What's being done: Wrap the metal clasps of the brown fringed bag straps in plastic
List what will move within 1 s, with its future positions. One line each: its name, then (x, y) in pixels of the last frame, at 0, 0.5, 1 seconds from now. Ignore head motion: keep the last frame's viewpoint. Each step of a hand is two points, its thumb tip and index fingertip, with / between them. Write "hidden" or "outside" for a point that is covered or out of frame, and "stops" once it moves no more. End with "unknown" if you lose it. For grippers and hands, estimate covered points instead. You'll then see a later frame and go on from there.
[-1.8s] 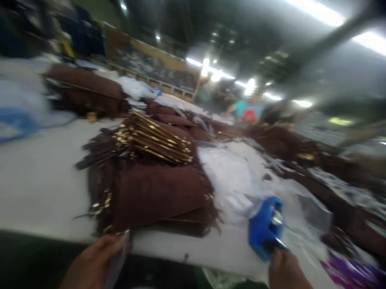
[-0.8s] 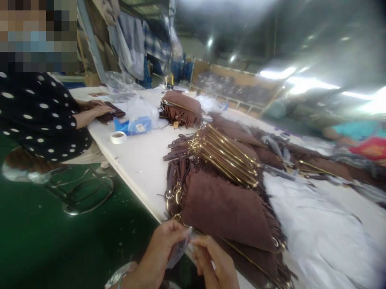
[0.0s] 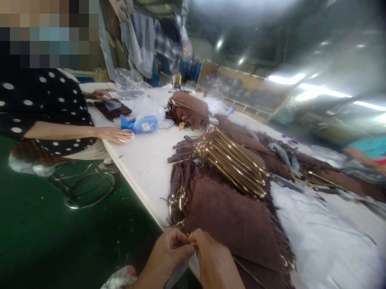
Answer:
right hand: (203, 252)/(191, 250) (202, 253)/(190, 249) (199, 248)/(190, 240)

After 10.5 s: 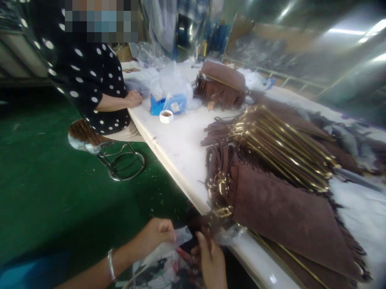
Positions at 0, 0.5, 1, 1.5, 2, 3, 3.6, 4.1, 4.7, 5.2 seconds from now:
clear plastic sleeve: (178, 238) (162, 236) (162, 238) (162, 236) (162, 236) (170, 239) (172, 228) (192, 231) (208, 225) (210, 223)
brown bag strap with gold clasp: (199, 225) (196, 224) (194, 223) (193, 223) (192, 223) (190, 225) (190, 224) (194, 228) (207, 225) (206, 225)
left hand: (179, 237)/(173, 241) (165, 230)/(160, 237) (163, 236)/(159, 243) (163, 235)/(159, 242) (162, 233)/(159, 241) (172, 237)/(174, 238) (176, 228)/(175, 235) (201, 217)/(203, 232) (213, 208)/(216, 223) (216, 208)/(219, 223)

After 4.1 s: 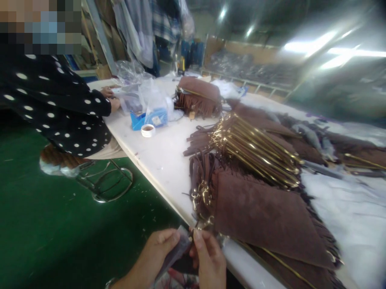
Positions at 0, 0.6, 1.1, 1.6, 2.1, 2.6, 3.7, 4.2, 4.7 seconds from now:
clear plastic sleeve: (175, 250) (191, 240) (193, 238) (208, 231) (197, 255) (188, 261) (196, 256) (201, 248) (204, 244)
brown bag strap with gold clasp: (180, 246) (193, 240) (192, 241) (207, 236) (198, 254) (187, 264) (192, 263) (198, 254) (198, 258)
left hand: (183, 233)/(187, 249) (195, 221)/(200, 236) (197, 221)/(203, 235) (209, 215)/(212, 231) (214, 217)/(216, 218) (207, 232)/(205, 236) (208, 243)/(202, 241) (206, 236)/(202, 240) (206, 234)/(202, 235)
right hand: (198, 231)/(192, 235) (223, 243)/(214, 225) (217, 228)/(209, 217) (229, 235)/(213, 214) (221, 228)/(208, 216) (220, 239)/(210, 224) unknown

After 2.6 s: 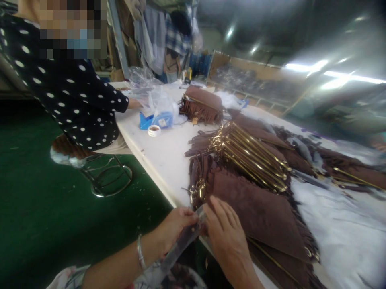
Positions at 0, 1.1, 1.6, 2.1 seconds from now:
clear plastic sleeve: (184, 240) (191, 238) (196, 233) (198, 230)
brown bag strap with gold clasp: (183, 242) (187, 243) (192, 237) (192, 241)
left hand: (202, 218)/(200, 223) (202, 226)/(197, 227) (201, 221)/(197, 226) (201, 221)/(197, 223)

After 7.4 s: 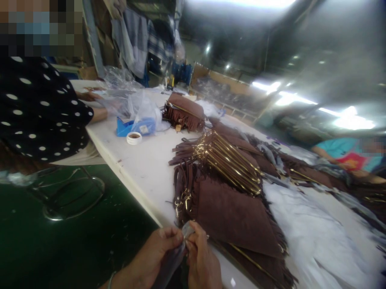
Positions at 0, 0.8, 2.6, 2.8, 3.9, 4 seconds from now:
clear plastic sleeve: (177, 253) (184, 245) (186, 254) (183, 261) stops
brown bag strap with gold clasp: (173, 261) (179, 263) (184, 260) (180, 269) (177, 270) (175, 271)
left hand: (186, 234)/(186, 241) (184, 240)/(186, 243) (201, 245)/(204, 253) (193, 246)/(194, 251) (193, 244)/(198, 253) (190, 244)/(193, 257)
right hand: (192, 242)/(190, 225) (191, 246)/(183, 249) unknown

